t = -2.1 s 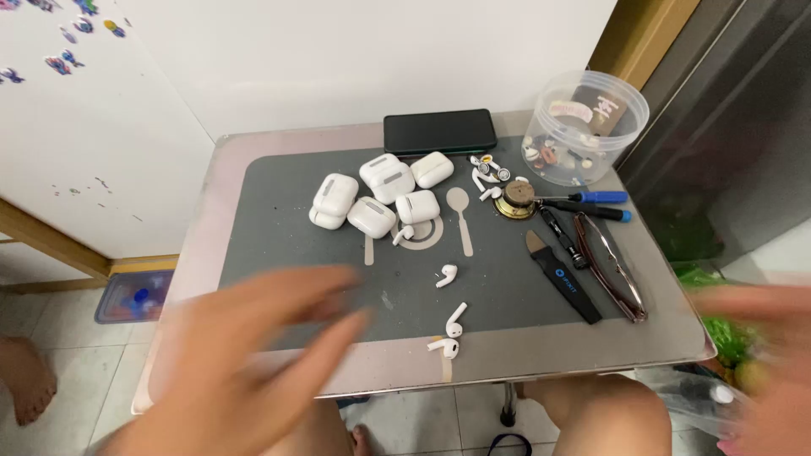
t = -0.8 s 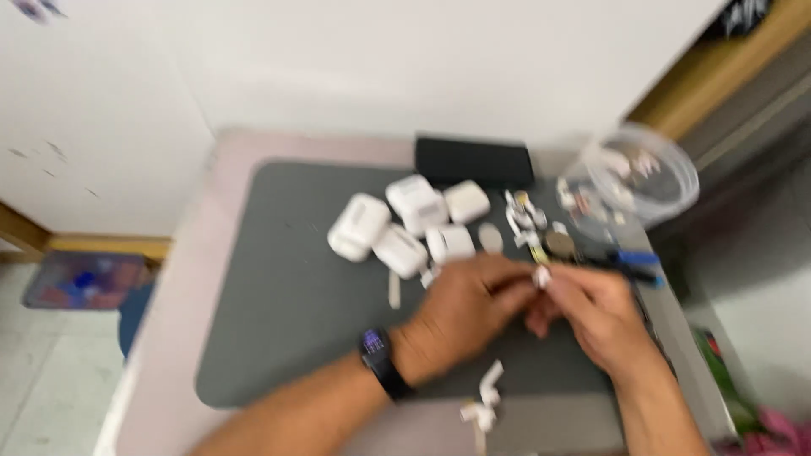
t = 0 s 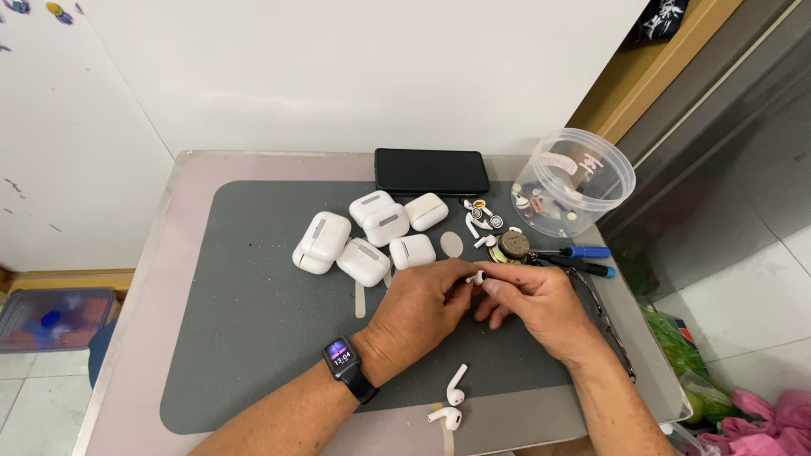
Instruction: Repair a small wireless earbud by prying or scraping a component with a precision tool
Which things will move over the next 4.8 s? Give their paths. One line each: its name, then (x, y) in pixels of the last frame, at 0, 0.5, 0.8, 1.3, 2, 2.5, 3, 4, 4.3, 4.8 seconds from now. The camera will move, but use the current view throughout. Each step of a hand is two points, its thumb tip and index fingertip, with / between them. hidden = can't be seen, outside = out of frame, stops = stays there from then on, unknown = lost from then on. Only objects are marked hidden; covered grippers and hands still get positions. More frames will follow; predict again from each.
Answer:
left hand: (470, 283)/(478, 268) (470, 285)/(478, 270) (463, 277)/(469, 261) (463, 275)/(467, 274) (463, 263)/(462, 296) (462, 280)/(463, 288) (463, 278)/(442, 292) (461, 291)/(445, 300) stops
right hand: (485, 286)/(476, 263) (480, 292)/(472, 266) (479, 289)/(475, 263) (475, 286)/(470, 260) (470, 294)/(464, 269) (477, 278)/(467, 280) (473, 282)/(470, 260) (486, 287)/(469, 276) (482, 290)/(472, 278) (475, 291)/(455, 276)

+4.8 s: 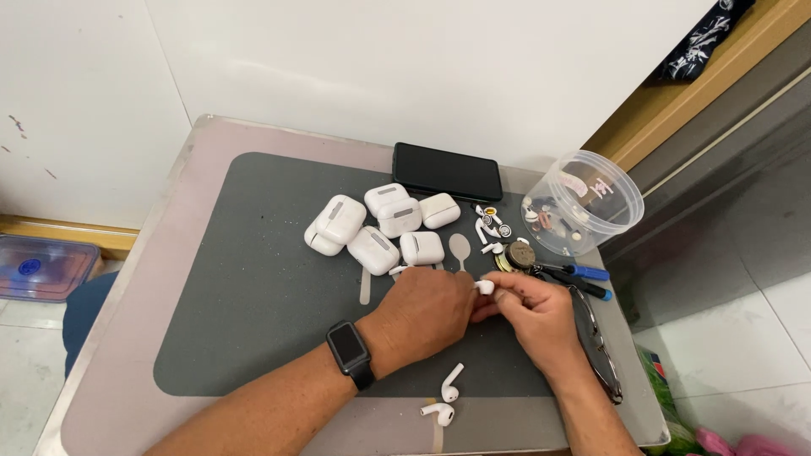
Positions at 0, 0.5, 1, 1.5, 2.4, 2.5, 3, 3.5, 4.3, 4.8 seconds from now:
white wireless earbud: (484, 286) (476, 288) hidden hidden hidden (482, 289) (482, 289) (483, 289) (481, 290) (482, 320)
left hand: (469, 299)/(450, 305) (471, 292)/(452, 300) (484, 295)/(482, 290) (472, 301)/(486, 291) (464, 301)/(476, 292) (468, 297)/(471, 290) (479, 291)/(489, 280) (479, 289)/(485, 283) (477, 284)/(484, 278) (483, 316)/(483, 313)
right hand: (484, 295)/(466, 278) (478, 299)/(472, 279) (488, 296)/(470, 280) (497, 301)/(475, 291) (492, 293)/(474, 276) (483, 295)/(468, 275) (474, 296)/(463, 275) (485, 300)/(459, 277) (487, 295)/(468, 270) (563, 359)/(579, 342)

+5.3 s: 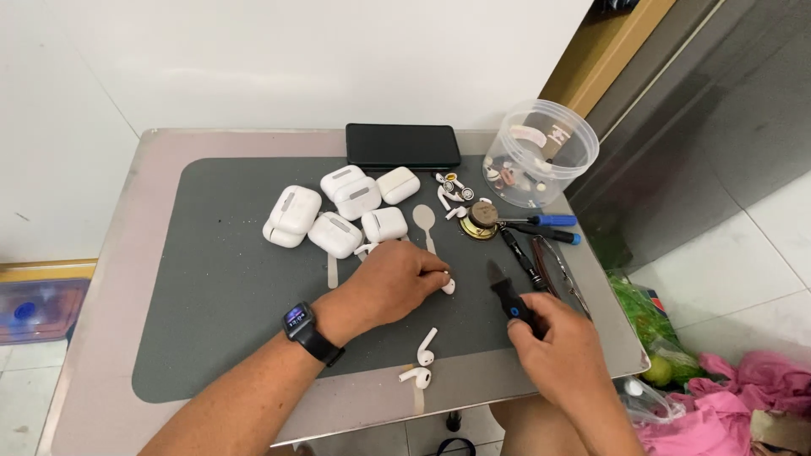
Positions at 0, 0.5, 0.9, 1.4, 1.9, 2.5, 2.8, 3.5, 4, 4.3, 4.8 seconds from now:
black pry knife with blue logo: (513, 305) (468, 298) (471, 291) (468, 293) (467, 293) (460, 291) (471, 297) (461, 285) (458, 288) (495, 291) (480, 266)
left hand: (449, 275)/(427, 290) (444, 271)/(442, 278) (451, 267)/(449, 274) (446, 267)/(444, 279) (444, 266)/(444, 282) (445, 267)/(435, 283) (441, 266)/(429, 287) (447, 265)/(428, 287) (438, 279)/(432, 293) (437, 268)/(425, 284) (449, 269)/(458, 278)
right hand: (516, 324)/(513, 306) (471, 314)/(472, 281) (474, 311)/(474, 272) (473, 306)/(470, 273) (469, 306)/(469, 274) (463, 307)/(464, 272) (470, 306)/(469, 271) (468, 305)/(467, 271) (460, 305)/(465, 270) (487, 307)/(491, 278) (453, 276)/(455, 276)

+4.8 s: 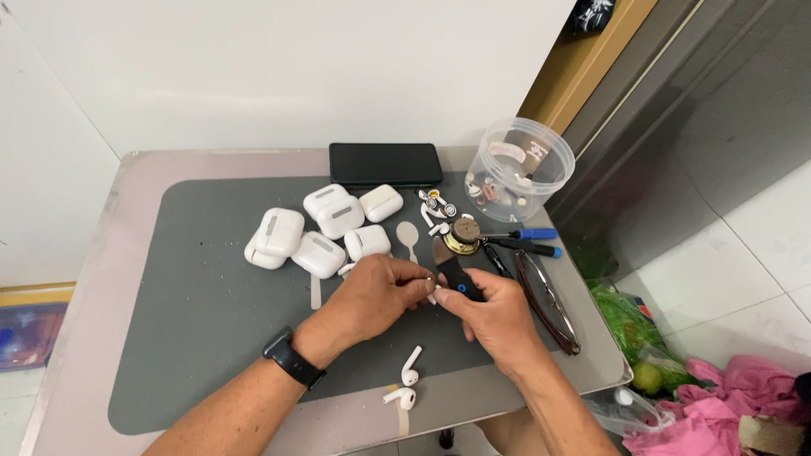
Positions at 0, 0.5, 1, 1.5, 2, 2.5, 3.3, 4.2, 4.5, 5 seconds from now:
white wireless earbud: (431, 293) (430, 292) (423, 283) (421, 277) (423, 278) (428, 274) (418, 269) (406, 247) stops
white earbud speaker cap: hidden (444, 290) (453, 286) (453, 286) (453, 286) (444, 278) (433, 269) (419, 387) (418, 385) (447, 330)
black pry knife with blue logo: (460, 281) (467, 282) (498, 280) (481, 302) stops
left hand: (430, 285)/(440, 294) (430, 279)/(441, 284) (425, 265)/(434, 279) (421, 260)/(436, 269) (422, 262)/(438, 266) (425, 254)/(445, 252) (418, 251)/(430, 241) (410, 251)/(412, 256) (414, 255)/(413, 262) (413, 255)/(416, 265)
right hand: (435, 292)/(438, 292) (446, 292)/(443, 293) (485, 282)/(490, 265) (511, 349)/(505, 324) (457, 303)/(468, 270) (455, 299)/(446, 297) (434, 263)/(426, 250) (459, 375)/(460, 344) (425, 393)/(420, 371) (447, 336)/(457, 338)

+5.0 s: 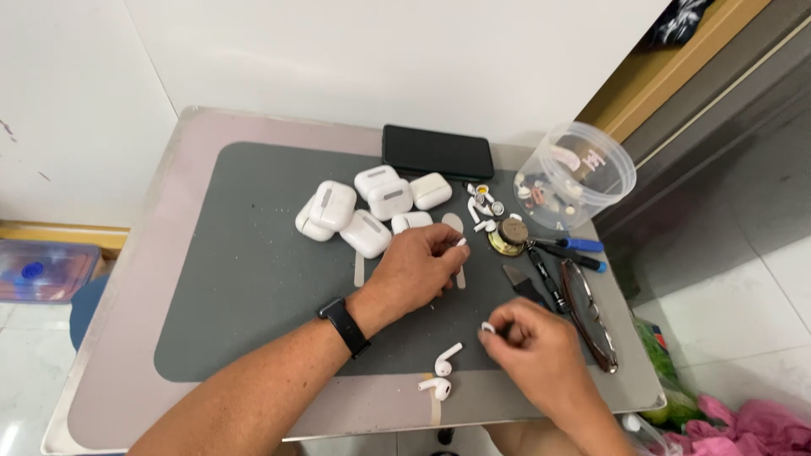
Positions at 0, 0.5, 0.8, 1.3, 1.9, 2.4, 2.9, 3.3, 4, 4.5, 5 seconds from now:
white wireless earbud: (461, 243) (442, 235) (455, 244) (455, 241) (461, 239) (463, 241) (465, 243) (469, 246) stops
white earbud speaker cap: (488, 328) (464, 237) (469, 243) (476, 240) (483, 241) (484, 240) stops
left hand: (465, 248)/(465, 259) (452, 240)/(459, 238) (455, 237)/(465, 233) (459, 243)/(472, 236) stops
right hand: (485, 335)/(496, 338) (462, 251)/(461, 242) (467, 253)/(477, 228) (471, 249)/(479, 229) (479, 246)/(482, 229) (479, 252)/(483, 229) (479, 255)/(487, 228) stops

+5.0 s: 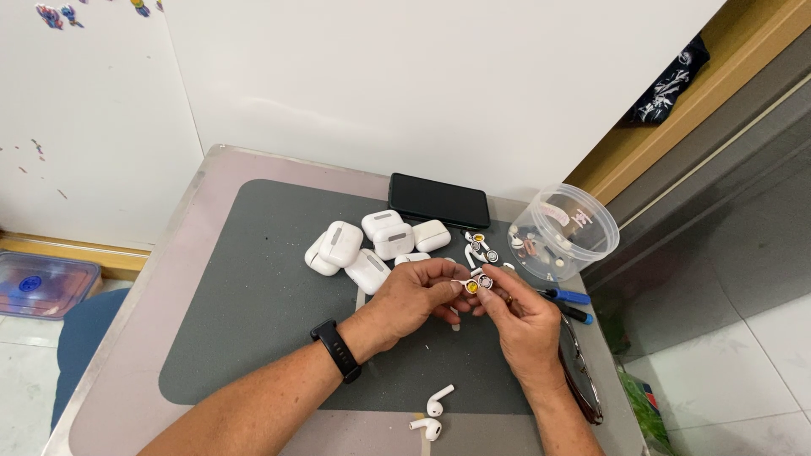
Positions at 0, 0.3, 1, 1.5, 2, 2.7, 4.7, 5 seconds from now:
white wireless earbud: hidden hidden hidden hidden hidden hidden (417, 292) (438, 303)
left hand: (462, 285)/(471, 283) (461, 283)/(471, 281) (459, 282)/(469, 281) (458, 282)/(468, 281) (463, 285)/(468, 282) (465, 288)/(467, 284) (407, 295)/(396, 290) (429, 308)/(416, 304)

